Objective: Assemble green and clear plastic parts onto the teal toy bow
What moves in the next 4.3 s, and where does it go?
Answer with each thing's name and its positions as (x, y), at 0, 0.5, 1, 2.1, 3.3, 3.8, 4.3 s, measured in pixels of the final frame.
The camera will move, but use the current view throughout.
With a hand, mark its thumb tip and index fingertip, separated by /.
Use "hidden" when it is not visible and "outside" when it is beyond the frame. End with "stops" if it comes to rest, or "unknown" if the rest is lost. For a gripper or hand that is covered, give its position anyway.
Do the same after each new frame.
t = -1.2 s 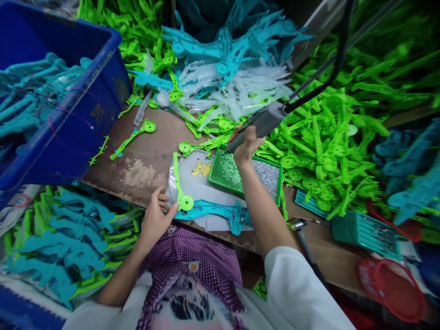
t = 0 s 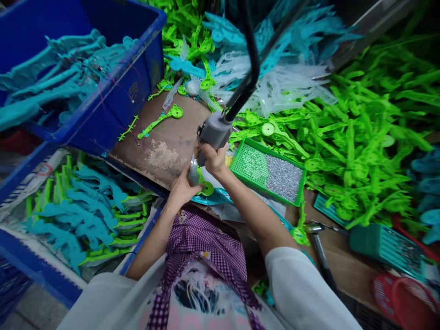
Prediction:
grey electric screwdriver: (214, 136) (285, 132) (298, 131) (308, 179) (214, 171) (301, 175) (303, 124)
teal toy bow body: (232, 199) (242, 204) (253, 208) (245, 204) (257, 210) (238, 202) (228, 196)
green plastic bow limb: (201, 177) (201, 171) (204, 171) (204, 171) (199, 157) (200, 166) (184, 153)
clear plastic limb cover: (193, 171) (197, 170) (205, 168) (203, 170) hidden hidden hidden
left hand: (202, 185)/(189, 163) (202, 184)/(189, 163) (201, 184)/(187, 164) (200, 184)/(189, 165) (200, 164)/(202, 162) (209, 183)/(209, 186) (187, 165)/(184, 167)
right hand: (197, 144)/(198, 153) (267, 130)/(243, 131) (303, 129)/(278, 133) (326, 197)/(271, 173) (184, 190)/(192, 183) (273, 194)/(244, 169) (294, 141)/(288, 124)

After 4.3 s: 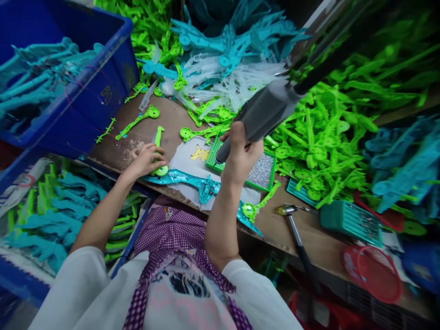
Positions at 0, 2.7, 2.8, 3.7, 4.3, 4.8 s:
grey electric screwdriver: (260, 115) (179, 34) stops
teal toy bow body: (206, 188) (185, 173) (186, 174) (192, 173) stops
green plastic bow limb: (159, 149) (147, 141) stops
green plastic bow limb: (263, 202) (263, 202) (263, 202) (263, 202) (263, 202) (272, 196)
left hand: (166, 162)/(164, 164) (162, 153)/(159, 152) (161, 153)/(158, 148) (241, 238)/(253, 224) (241, 228)/(239, 229) (255, 204)/(252, 204)
right hand: (236, 127)/(235, 114) (327, 210)/(311, 211) (342, 237)/(313, 235) (324, 263)/(297, 246) (262, 241)/(255, 236) (266, 205)/(263, 193)

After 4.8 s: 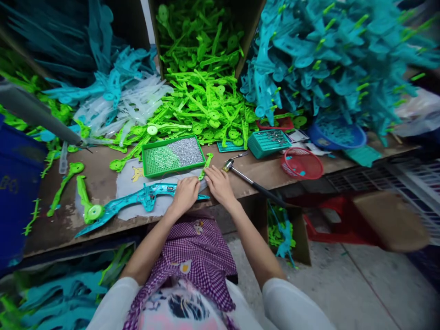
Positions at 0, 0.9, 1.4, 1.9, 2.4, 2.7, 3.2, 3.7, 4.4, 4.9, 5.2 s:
green plastic bow limb: (205, 169) (213, 170) (212, 169) (213, 169) (211, 171) (209, 175) stops
left hand: (200, 183)/(200, 184) (213, 183)/(212, 185) (211, 184)/(211, 186) (212, 180)/(209, 185) (212, 177)/(215, 169) (207, 185)/(209, 168) (203, 188)/(210, 177) stops
right hand: (207, 178)/(203, 171) (215, 182)/(211, 185) (213, 183)/(213, 187) (215, 179)/(215, 185) (219, 173)/(217, 175) (217, 169)/(216, 171) stops

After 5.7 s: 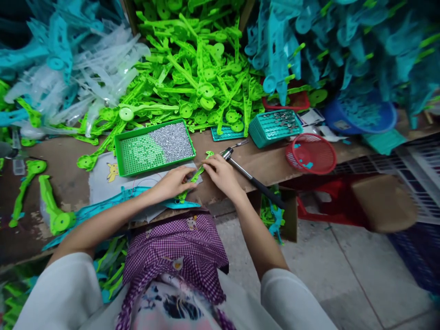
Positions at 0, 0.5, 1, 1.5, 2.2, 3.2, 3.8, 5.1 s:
left hand: (195, 184)/(199, 171) (197, 182)/(203, 172) (187, 175)/(192, 175) (191, 179)/(190, 181) (194, 181)/(193, 181) (189, 182)/(194, 181) (184, 188)/(194, 184) (180, 196)/(186, 193)
right hand: (205, 166)/(200, 164) (205, 166)/(199, 164) (204, 169)/(197, 163) (203, 169)/(197, 164) (203, 169)/(198, 164) (198, 171)/(198, 164) (194, 173)/(197, 164) (190, 178)/(194, 169)

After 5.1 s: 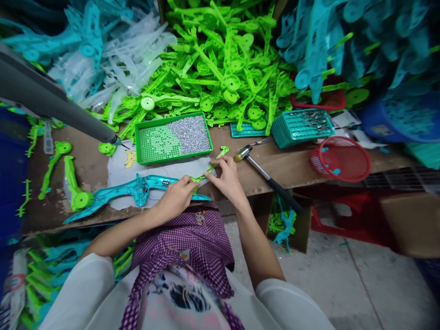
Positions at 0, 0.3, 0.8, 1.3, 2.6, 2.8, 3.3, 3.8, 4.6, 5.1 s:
left hand: (194, 188)/(200, 186) (186, 183)/(192, 183) (180, 180)/(190, 182) (180, 182)/(191, 182) (168, 184)/(180, 187) (167, 182)/(178, 186) (163, 181)/(173, 184) (160, 181)/(173, 186) (163, 178)/(172, 183) (143, 195)/(148, 189)
right hand: (205, 172)/(210, 164) (203, 173)/(209, 163) (203, 173)/(210, 163) (197, 179)/(193, 179) (192, 178)/(187, 176) (176, 184)/(176, 185) (179, 185)/(175, 185) (181, 186)/(176, 186) (178, 187)/(174, 184) (205, 181)/(199, 176)

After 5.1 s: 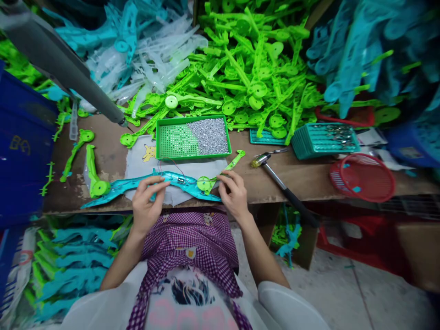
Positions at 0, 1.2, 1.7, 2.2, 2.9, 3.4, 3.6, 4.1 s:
left hand: (163, 188)/(169, 184) (198, 181)/(212, 181) (198, 181)/(211, 181) (198, 180)/(214, 179) (191, 183)/(198, 179) (211, 181)/(213, 179) (210, 180)/(213, 179) (205, 178)/(212, 179)
right hand: (222, 183)/(216, 178) (223, 182)/(215, 180) (263, 171)/(256, 167) (240, 156)/(234, 151) (218, 184)/(212, 180) (217, 179)/(214, 176) stops

